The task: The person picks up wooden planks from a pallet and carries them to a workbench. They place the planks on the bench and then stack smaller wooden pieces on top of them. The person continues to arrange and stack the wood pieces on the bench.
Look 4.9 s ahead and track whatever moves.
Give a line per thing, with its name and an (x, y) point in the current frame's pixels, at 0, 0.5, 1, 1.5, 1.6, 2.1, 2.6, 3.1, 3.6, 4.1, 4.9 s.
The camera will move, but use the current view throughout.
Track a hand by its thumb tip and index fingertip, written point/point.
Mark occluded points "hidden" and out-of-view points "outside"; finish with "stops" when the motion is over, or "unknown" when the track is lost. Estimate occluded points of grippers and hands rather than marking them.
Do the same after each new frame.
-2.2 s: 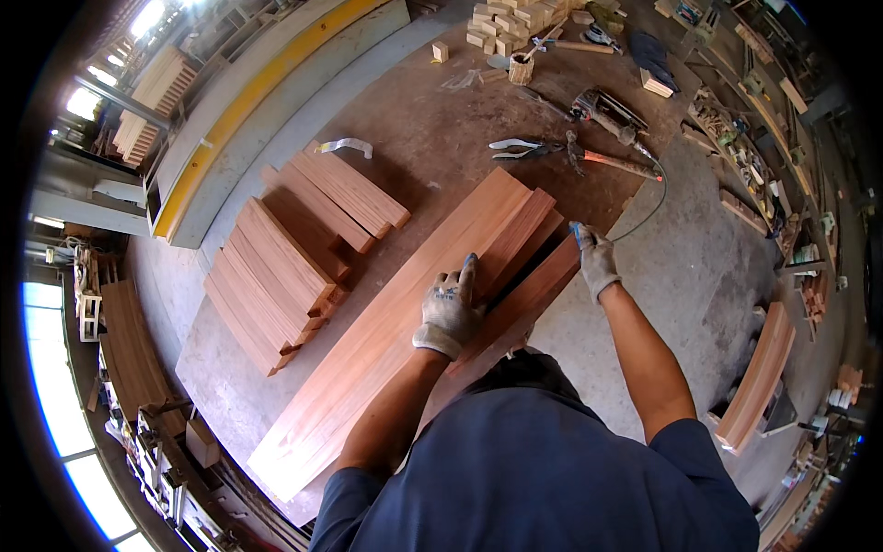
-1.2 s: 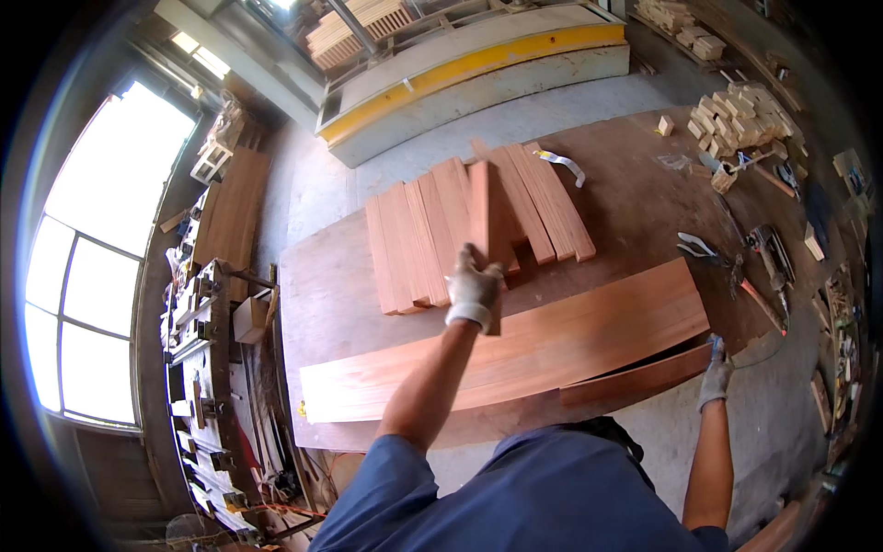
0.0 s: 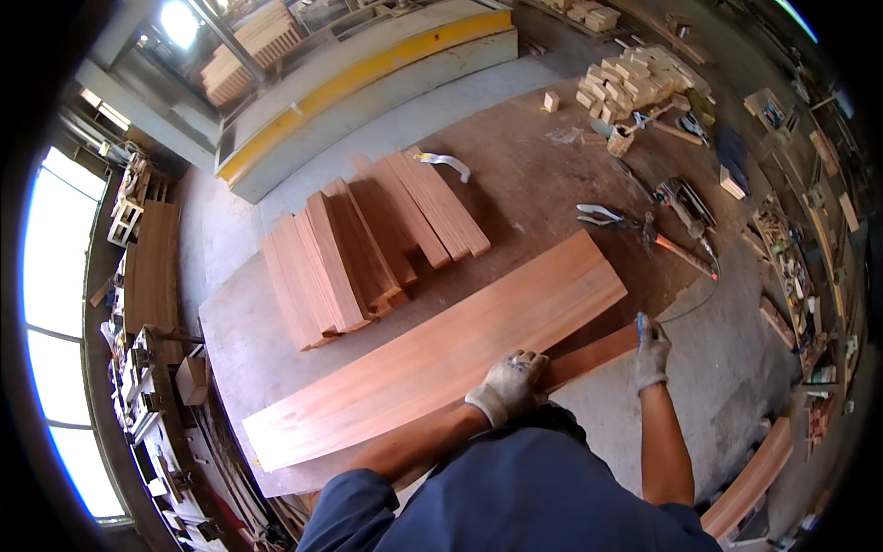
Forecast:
short wide wooden block: (582, 360) (521, 187) (495, 161) (509, 165) (509, 165) (509, 165) (509, 165) (509, 165) (509, 165) hidden hidden
left hand: (550, 390)/(543, 361) (518, 218)/(500, 209) (495, 185)/(484, 171) (516, 257)/(500, 224) (504, 296)/(487, 266) (492, 299)/(478, 294) (461, 326)/(436, 295) (523, 440)/(521, 428) (601, 445)/(597, 442) (636, 461)/(633, 460) (654, 515)/(655, 509)
right hand: (647, 318)/(640, 317) (577, 346)/(602, 324) (562, 381)/(589, 341) (564, 378)/(591, 338) (565, 377)/(592, 337) (545, 451)/(552, 454) (539, 512)/(547, 497) (553, 544)/(541, 547) outside outside outside

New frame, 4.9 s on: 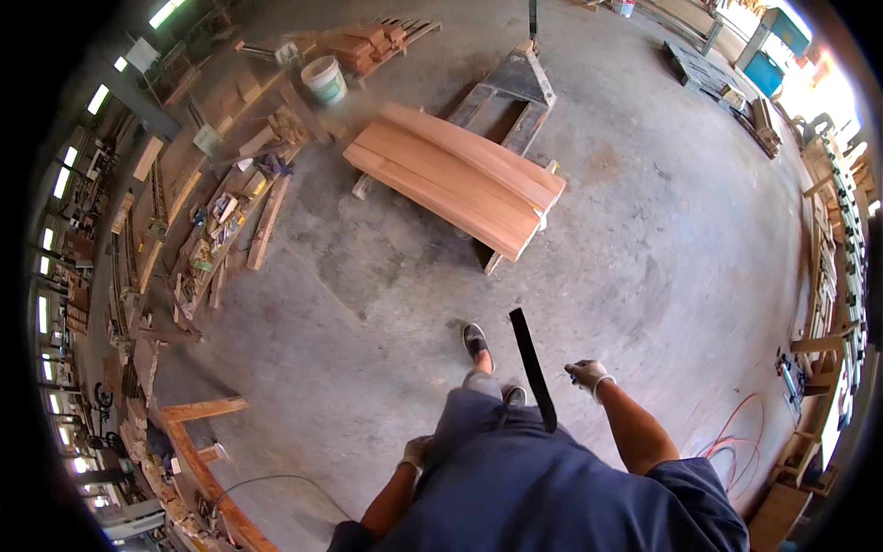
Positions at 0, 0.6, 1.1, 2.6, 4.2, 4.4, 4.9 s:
long reddish wooden plank: (470, 153) (470, 153) (470, 153) (483, 160) (503, 280) (474, 303) (405, 441)
left hand: (439, 447)/(437, 439) (418, 331)/(422, 336) (482, 377)/(477, 381) (525, 319)/(491, 316) (595, 377)/(551, 406) (576, 378)/(544, 396) (560, 490)/(541, 505)
right hand: (566, 368)/(571, 375) (572, 301)/(579, 309) (569, 246)/(580, 247) (538, 219)/(545, 202) (496, 259)/(489, 267) (500, 292)/(486, 308) (424, 488)/(418, 494)

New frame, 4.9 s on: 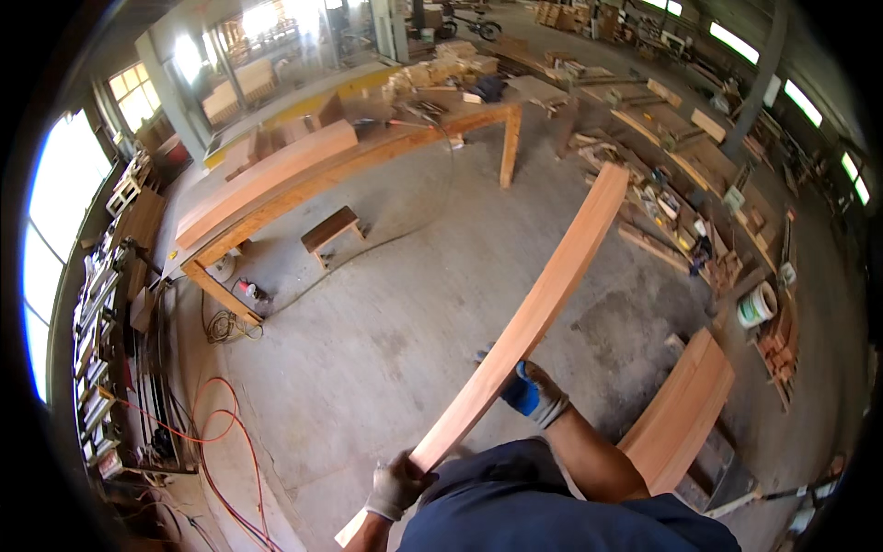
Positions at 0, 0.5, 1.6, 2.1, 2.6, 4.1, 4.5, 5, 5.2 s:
long reddish wooden plank: (510, 348) (416, 317) (300, 237) (282, 203) (279, 204) (274, 196) (304, 173) (304, 173) hidden
left hand: (436, 477)/(419, 454) (377, 442)/(357, 427) (246, 278)/(247, 270) (238, 237)/(240, 234) (243, 222)/(246, 214) (262, 212)/(259, 191) (268, 223)/(263, 200) (324, 290)/(337, 292) (378, 274)/(380, 277)
right hand: (526, 365)/(492, 351) (427, 276)/(424, 274) (331, 187)/(334, 198) (317, 174)/(318, 186) (315, 179)/(320, 187) (313, 289)/(315, 297) (339, 371)/(333, 378) (331, 398)/(324, 402) (351, 394)/(344, 397)

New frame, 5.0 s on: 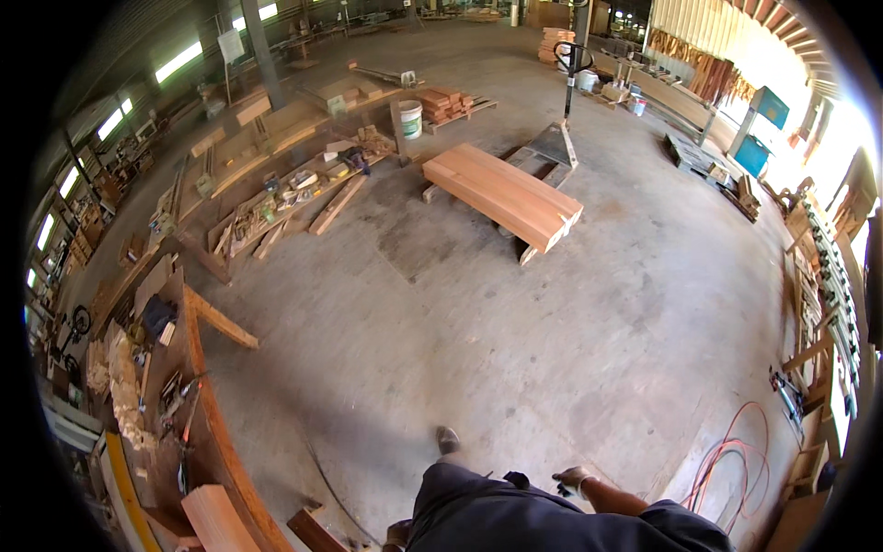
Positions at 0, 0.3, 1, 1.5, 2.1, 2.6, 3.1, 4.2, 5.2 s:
long reddish wooden plank: (486, 207) (486, 207) (486, 207) (486, 207) (486, 207) (486, 207) (486, 207) (505, 215) (507, 216)
left hand: (417, 529)/(413, 517) (385, 469)/(386, 468) (438, 424)/(437, 424) (469, 370)/(465, 372) (480, 282)/(476, 289) (533, 297)/(507, 304) (536, 300)/(509, 299) (536, 295)/(514, 294) (533, 248)/(512, 251)
right hand: (552, 475)/(557, 483) (545, 451)/(548, 460) (579, 374)/(580, 383) (586, 300)/(587, 309) (584, 269)/(585, 278) (566, 257)/(569, 264) (559, 257)/(560, 261) (548, 257)/(554, 241) (539, 244)/(535, 253)

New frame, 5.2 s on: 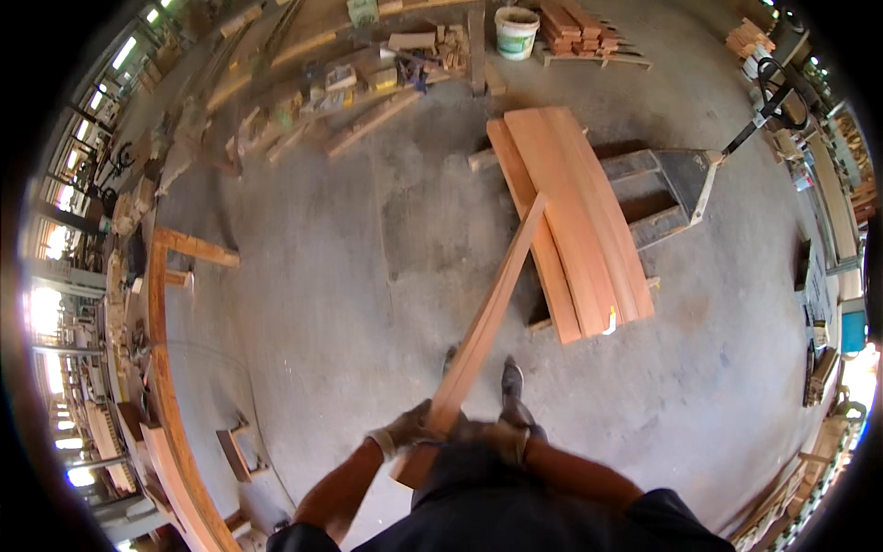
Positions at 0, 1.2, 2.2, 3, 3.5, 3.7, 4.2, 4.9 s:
long reddish wooden plank: (480, 335) (395, 440) (271, 479) (238, 499) (213, 501) (210, 501) (225, 492) (225, 506)
left hand: (443, 441)/(437, 403) (412, 550)/(386, 527) outside outside outside outside/(210, 550) (214, 543)/(204, 538) outside/(217, 544)
right hand: (467, 428)/(458, 429) (403, 490)/(394, 478) (214, 440)/(223, 453) (183, 471)/(194, 473) (176, 461)/(186, 472) (170, 455)/(180, 465) (163, 449)/(175, 453) (196, 480)/(204, 481)

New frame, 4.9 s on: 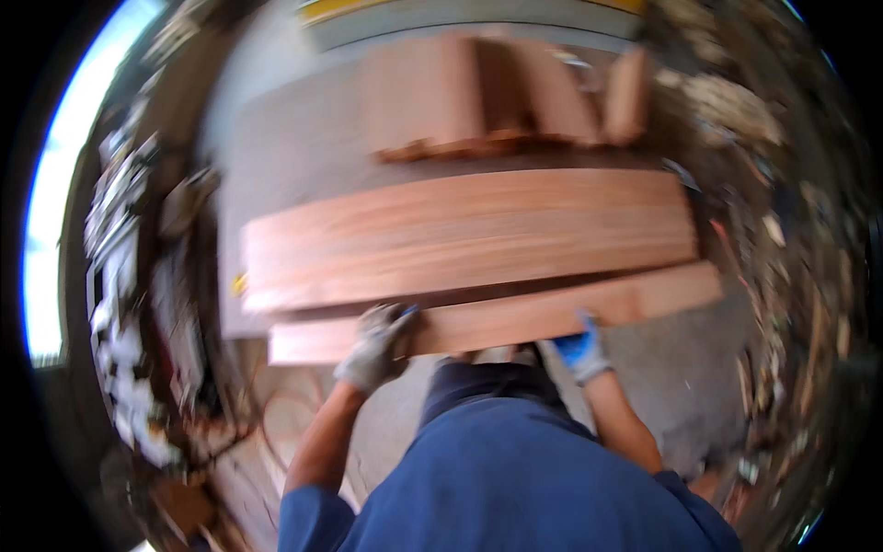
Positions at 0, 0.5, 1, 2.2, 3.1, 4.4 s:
long reddish wooden plank: (504, 320) (500, 307) (502, 291) (513, 281) (501, 286) (497, 281)
left hand: (405, 348)/(412, 309) (385, 331)/(391, 308) (416, 315)/(412, 272) (418, 313)/(411, 262) (276, 303)/(250, 300) (293, 277)/(263, 283)
right hand: (583, 308)/(565, 302) (544, 291)/(539, 301) (510, 296)/(504, 306) (665, 258)/(671, 254) (675, 261)/(679, 259) (661, 261)/(678, 252)

